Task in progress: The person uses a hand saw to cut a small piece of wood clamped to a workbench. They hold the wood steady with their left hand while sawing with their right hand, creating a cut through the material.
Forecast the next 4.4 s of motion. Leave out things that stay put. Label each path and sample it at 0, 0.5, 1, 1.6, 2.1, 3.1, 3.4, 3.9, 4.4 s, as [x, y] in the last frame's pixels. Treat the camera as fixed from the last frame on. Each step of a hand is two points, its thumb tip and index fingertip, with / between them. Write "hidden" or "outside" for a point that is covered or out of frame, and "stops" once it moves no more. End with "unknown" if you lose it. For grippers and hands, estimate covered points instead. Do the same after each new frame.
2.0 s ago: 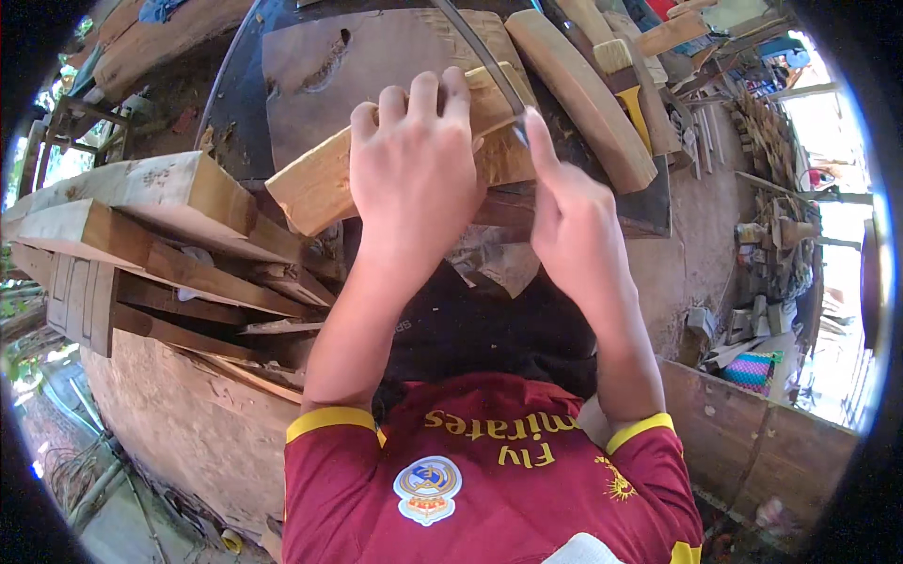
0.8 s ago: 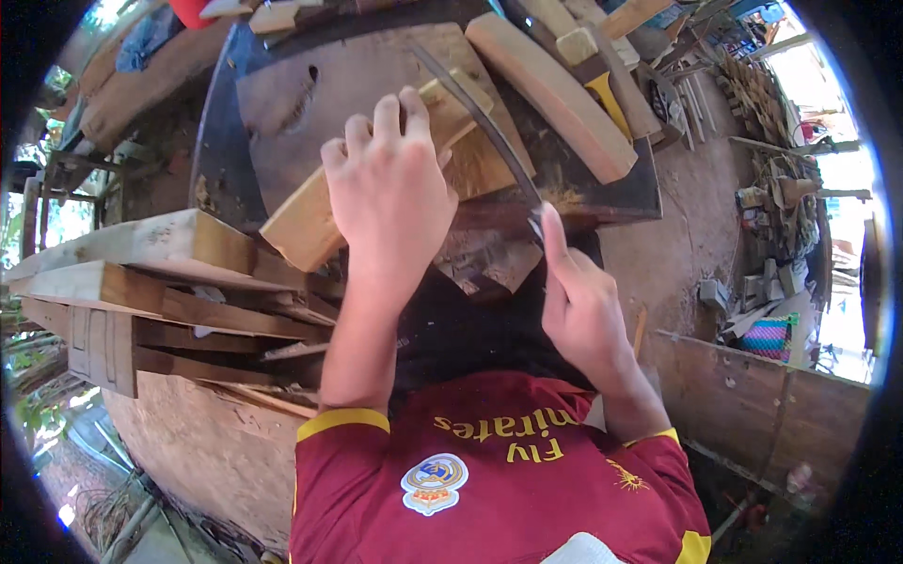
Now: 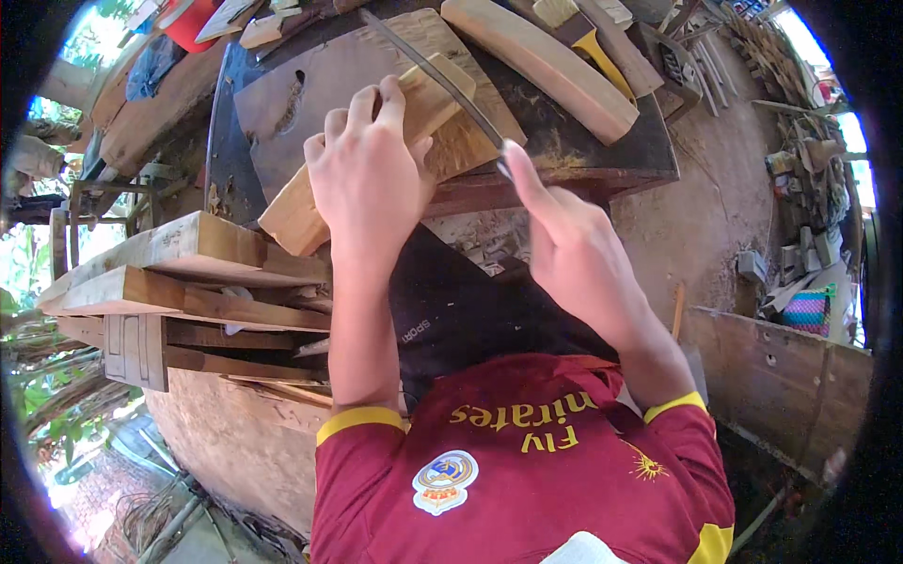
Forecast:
narrow-bladed hand saw: [473, 113] [498, 154] [467, 132] [460, 107] [480, 121] [449, 102] [464, 107] [500, 154] [467, 109]
yellowish wooden block: [367, 148] [371, 144] [391, 145] [394, 135] [378, 129] [382, 126] [397, 131] [385, 128] [376, 126]
left hand: [412, 136]/[384, 81] [404, 146]/[385, 87] [416, 164]/[405, 96] [435, 137]/[399, 80] [426, 96]/[378, 71] [424, 108]/[380, 74] [438, 114]/[397, 79] [447, 96]/[397, 65] [433, 91]/[382, 62]
right hand: [538, 218]/[512, 142] [566, 273]/[545, 199] [507, 238]/[477, 142] [496, 211]/[479, 130] [547, 256]/[510, 153] [495, 227]/[476, 142] [494, 215]/[482, 135] [561, 272]/[539, 196] [513, 222]/[492, 140]

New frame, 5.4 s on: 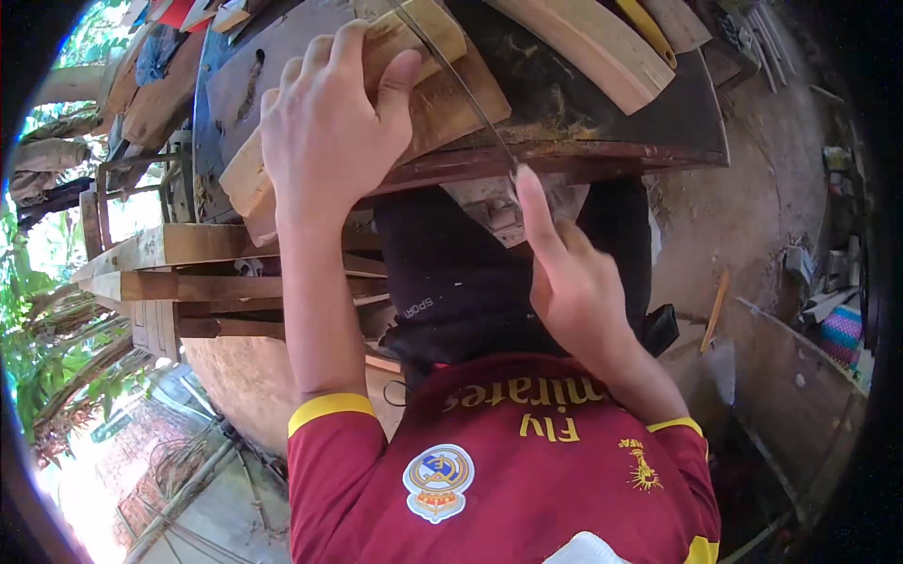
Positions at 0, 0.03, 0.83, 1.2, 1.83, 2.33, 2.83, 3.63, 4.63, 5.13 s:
narrow-bladed hand saw: [483, 116] [489, 125] [458, 61] [460, 55] [417, 9] [416, 7] outside outside [448, 29] outside
yellowish wooden block: [341, 102] [340, 101] [313, 79] [313, 78] [316, 77] [314, 77] [319, 78] [317, 77] [310, 80] [307, 81]
left hand: [412, 59]/[358, 29] [411, 59]/[358, 29] [368, 27]/[337, 27] [370, 45]/[332, 19] [377, 46]/[338, 22] [381, 44]/[341, 16] [384, 47]/[347, 21] [384, 42]/[339, 17] [370, 43]/[330, 27] [376, 37]/[334, 23]
right hand: [534, 248]/[519, 165] [540, 258]/[525, 180] [543, 212]/[515, 112] [565, 221]/[532, 104] [519, 118]/[469, 22] [538, 105]/[472, 21] [491, 53]/outside [478, 51]/outside [562, 147]/[493, 53] [486, 66]/outside

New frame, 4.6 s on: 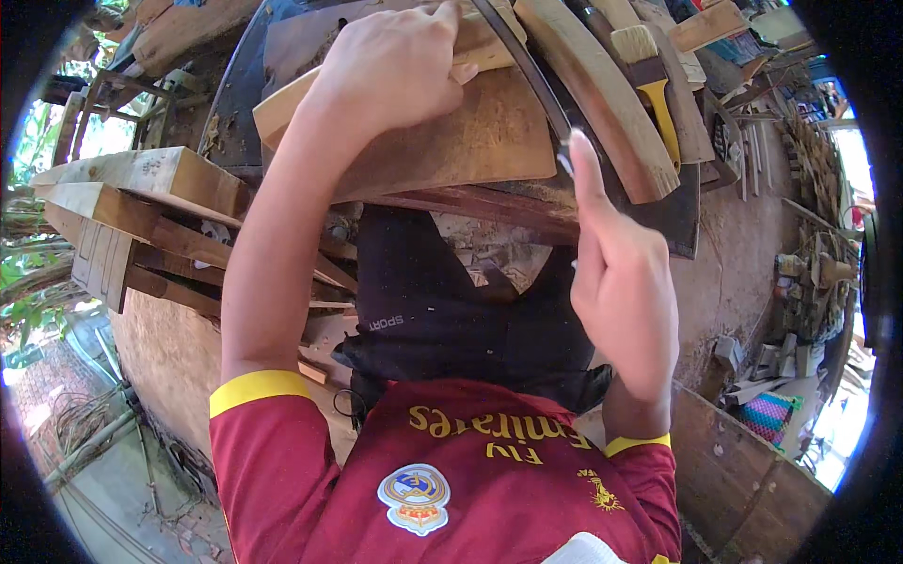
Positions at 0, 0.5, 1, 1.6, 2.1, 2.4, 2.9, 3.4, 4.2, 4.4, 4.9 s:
narrow-bladed hand saw: [542, 90] [502, 29] [528, 78] [530, 84] [496, 24] [525, 88] [491, 22] [532, 92] [497, 30] [488, 18] [510, 43]
left hand: [457, 65]/[423, 31] [465, 63]/[430, 30] [463, 63]/[426, 31] [454, 64]/[422, 31] [463, 63]/[428, 30] [457, 65]/[426, 28] [453, 69]/[438, 5] [449, 62]/[419, 18] [456, 67]/[430, 17] [460, 70]/[424, 25] [466, 66]/[433, 23]
right hand: [587, 216]/[571, 127] [551, 131]/[530, 54] [565, 200]/[552, 110] [558, 203]/[553, 119] [524, 138]/[521, 53] [540, 218]/[552, 124] [521, 150]/[523, 61] [567, 228]/[561, 138] [543, 152]/[527, 69] [537, 130]/[517, 53] [548, 158]/[532, 76]

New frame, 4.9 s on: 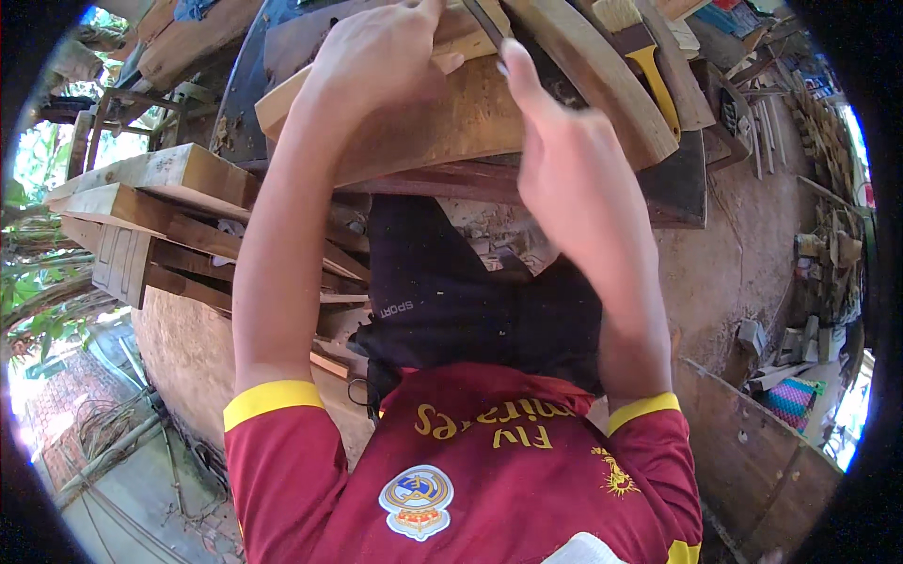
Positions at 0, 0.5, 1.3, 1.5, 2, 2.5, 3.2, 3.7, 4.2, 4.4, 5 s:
narrow-bladed hand saw: [488, 25] [511, 68] [480, 7] [513, 60] [480, 18] [476, 28] [517, 58] [500, 43] [469, 1] [495, 31] [475, 8]
left hand: [453, 52]/[418, 16] [449, 55]/[418, 16] [456, 54]/[426, 17] [459, 58]/[427, 17] [452, 57]/[426, 12] [459, 70]/[423, 18] [466, 61]/[429, 22] [460, 61]/[422, 24] [451, 60]/[420, 25] [452, 61]/[419, 25] [458, 58]/[420, 18]
right hand: [539, 132]/[514, 54] [555, 181]/[541, 102] [532, 89]/[511, 20] [557, 167]/[540, 82] [530, 135]/[516, 47] [518, 155]/[519, 67] [572, 189]/[560, 100] [553, 154]/[530, 74] [520, 93]/[503, 31] [542, 127]/[525, 57] [521, 88]/[506, 32]

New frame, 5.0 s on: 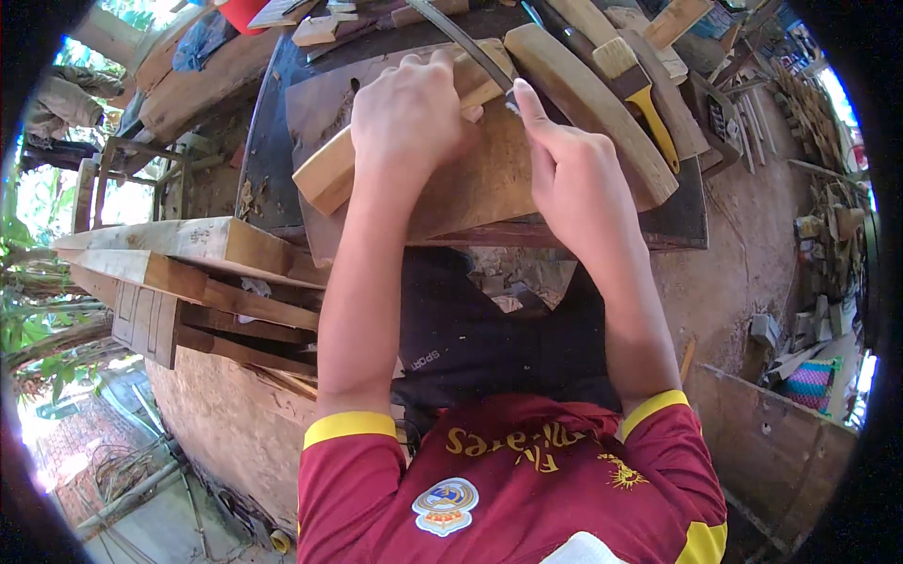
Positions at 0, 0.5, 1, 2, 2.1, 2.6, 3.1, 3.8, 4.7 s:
narrow-bladed hand saw: [490, 66] [553, 148] [560, 141] [544, 139] [548, 138] [546, 138] [551, 145] [493, 66] [497, 62]
yellowish wooden block: [402, 123] [408, 124] [423, 118] [401, 115] [406, 112] [412, 105] [417, 112] [406, 106] [409, 111]
left hand: [473, 113]/[433, 74] [482, 120]/[438, 84] [499, 111]/[459, 75] [477, 116]/[435, 78] [481, 114]/[438, 76] [487, 110]/[446, 74] [487, 110]/[454, 73] [477, 116]/[439, 74] [491, 109]/[446, 82]
right hand: [538, 144]/[520, 89] [599, 271]/[594, 196] [603, 255]/[601, 189] [588, 246]/[584, 178] [588, 246]/[586, 176] [569, 250]/[582, 182] [569, 255]/[583, 187] [550, 162]/[527, 95] [546, 159]/[526, 89]

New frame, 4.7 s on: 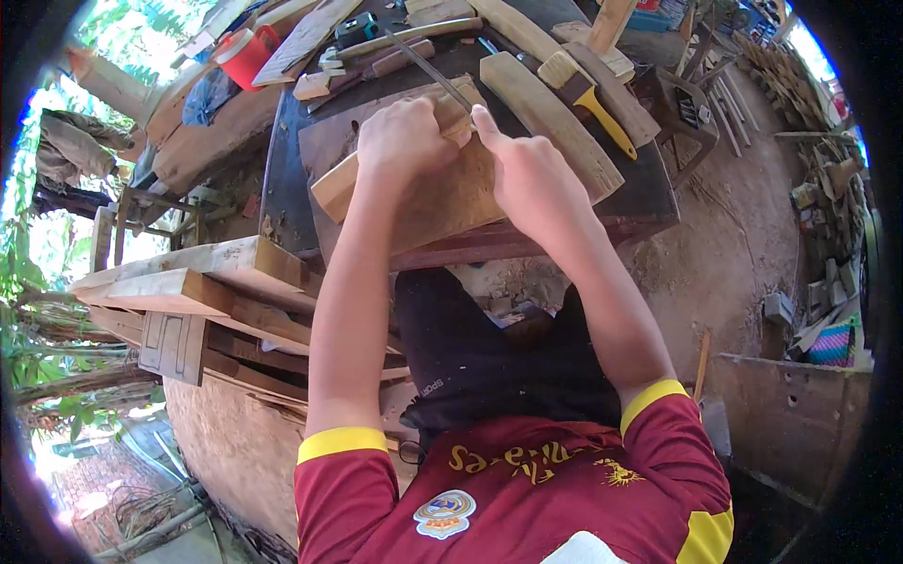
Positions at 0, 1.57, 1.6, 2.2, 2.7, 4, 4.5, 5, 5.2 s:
narrow-bladed hand saw: [457, 96] [465, 99] [464, 100] [486, 98] [481, 93] [525, 131] [551, 155] [555, 156] [498, 93]
yellowish wooden block: [395, 148] [400, 148] [399, 148] [404, 149] [406, 150] [437, 155] stops
left hand: [462, 137]/[423, 120] [467, 137]/[428, 113] [466, 137]/[427, 113] [465, 137]/[432, 112] [467, 135]/[437, 119] [499, 147]/[463, 124] [503, 144]/[466, 125] [491, 145]/[466, 121] [487, 150]/[469, 119]
right hand: [510, 169]/[485, 114] [517, 170]/[493, 118] [518, 172]/[493, 119] [528, 165]/[510, 113] [518, 151]/[503, 110] [575, 213]/[560, 151] [601, 240]/[587, 182] [601, 238]/[584, 177] [553, 174]/[527, 109]

